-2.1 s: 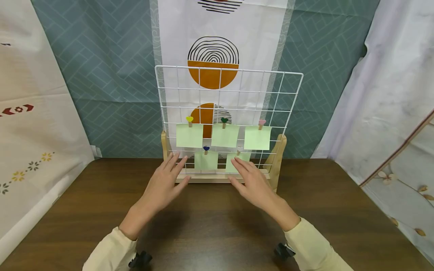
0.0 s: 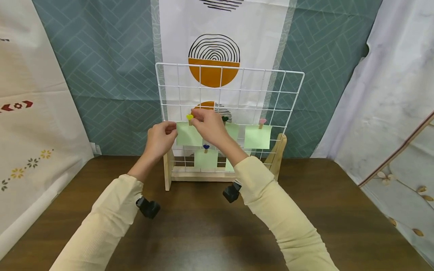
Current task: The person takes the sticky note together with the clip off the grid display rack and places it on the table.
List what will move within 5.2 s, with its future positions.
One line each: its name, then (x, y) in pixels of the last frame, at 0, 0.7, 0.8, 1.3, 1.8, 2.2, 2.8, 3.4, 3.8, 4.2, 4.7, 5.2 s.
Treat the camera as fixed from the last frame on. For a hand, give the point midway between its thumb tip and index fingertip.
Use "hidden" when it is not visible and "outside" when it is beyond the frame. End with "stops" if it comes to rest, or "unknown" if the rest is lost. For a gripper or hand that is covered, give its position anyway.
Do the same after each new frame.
light green sticky note: (189, 134) (190, 135) (190, 135) (190, 136) (190, 135) (189, 135) (186, 136) (184, 144) (183, 155) (176, 170) (169, 187) (155, 197)
yellow heart clip: (190, 120) (190, 119) (190, 119) (190, 120) (190, 119) (190, 117) (189, 114) (203, 126) (210, 138) (229, 151) (251, 171) (274, 179)
left hand: (173, 127) (173, 128) (173, 128) (174, 128) (174, 129) (174, 129) (170, 129) (168, 139) (167, 149) (161, 164) (155, 181) (142, 191)
right hand: (189, 114) (186, 115) (186, 116) (186, 116) (187, 117) (187, 113) (186, 110) (198, 122) (206, 135) (224, 149) (249, 169) (271, 178)

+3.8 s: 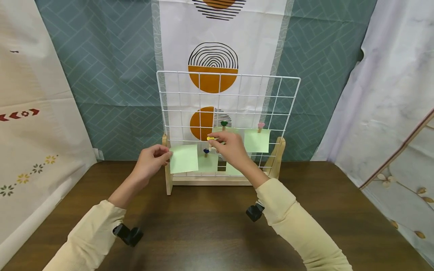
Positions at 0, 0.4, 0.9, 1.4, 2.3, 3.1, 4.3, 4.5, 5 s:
light green sticky note: (184, 159) (177, 173) (170, 191) (157, 200) (143, 202) (144, 205) (149, 210) stops
yellow heart clip: (210, 142) (228, 154) (251, 174) (274, 182) (288, 196) stops
left hand: (168, 153) (163, 168) (156, 185) (144, 195) (130, 196) (132, 198) (151, 189) (159, 185) (173, 174)
right hand: (206, 139) (224, 153) (249, 172) (271, 180) (285, 195) (284, 195) (280, 179) (276, 175) (265, 163)

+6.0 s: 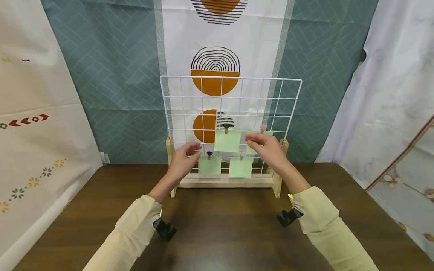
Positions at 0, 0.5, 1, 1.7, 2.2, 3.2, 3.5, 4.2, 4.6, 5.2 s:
light green sticky note: (227, 141) (227, 141) (227, 141) (227, 141) (227, 142) (227, 141) (227, 142) (220, 152) (214, 157) (200, 173)
green heart clip: (227, 128) (227, 128) (227, 128) (226, 127) (226, 127) (227, 126) (227, 125) (231, 131) (238, 136) (242, 154)
left hand: (198, 149) (206, 141) (213, 138) (214, 137) (216, 138) (216, 139) (215, 140) (207, 149) (200, 156) (186, 172)
right hand: (245, 139) (234, 129) (226, 125) (223, 124) (223, 123) (224, 122) (226, 120) (230, 129) (235, 133) (240, 151)

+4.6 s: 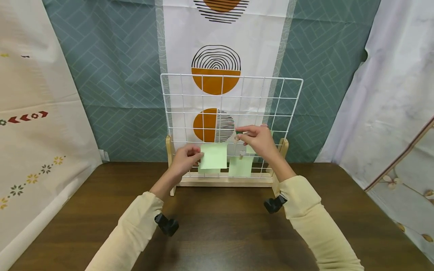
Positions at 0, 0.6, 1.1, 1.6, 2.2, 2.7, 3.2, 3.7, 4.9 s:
light green sticky note: (214, 156) (200, 172) (191, 185) (185, 196) (180, 200) (178, 202) (177, 203) stops
green heart clip: (238, 135) (242, 153) (254, 163) (267, 174) (286, 186) (298, 195) (298, 199) stops
left hand: (200, 154) (186, 170) (178, 185) (172, 196) (167, 200) (165, 202) (163, 203) (162, 202) (159, 201)
right hand: (236, 132) (240, 151) (252, 161) (266, 173) (284, 183) (296, 192) (297, 198) (296, 197) (299, 194)

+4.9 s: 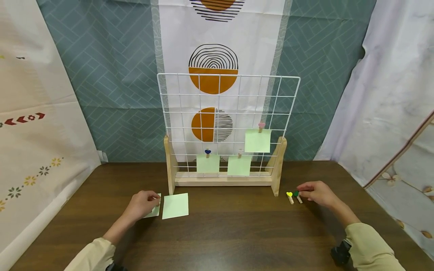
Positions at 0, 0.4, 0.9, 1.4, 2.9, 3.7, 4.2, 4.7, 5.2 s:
left hand: (157, 201) (158, 200) (159, 200) (166, 196) (227, 150) (243, 139) stops
right hand: (298, 193) (296, 193) (297, 195) (299, 183) (273, 133) (261, 123) stops

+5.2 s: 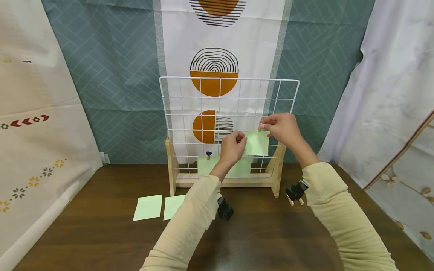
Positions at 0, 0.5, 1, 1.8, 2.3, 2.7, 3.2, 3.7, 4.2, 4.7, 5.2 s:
light green sticky note: (256, 144) (249, 145) (245, 166) (218, 190) (208, 197) (204, 199) (202, 203) stops
pink heart clip: (261, 127) (260, 125) (263, 133) (274, 153) (282, 163) (288, 174) (297, 182) (302, 189) (305, 196) stops
left hand: (244, 138) (235, 141) (231, 160) (204, 187) (194, 194) (190, 196) (188, 199) stops
right hand: (259, 125) (258, 122) (262, 130) (272, 150) (280, 160) (286, 170) (295, 179) (300, 186) (302, 194) stops

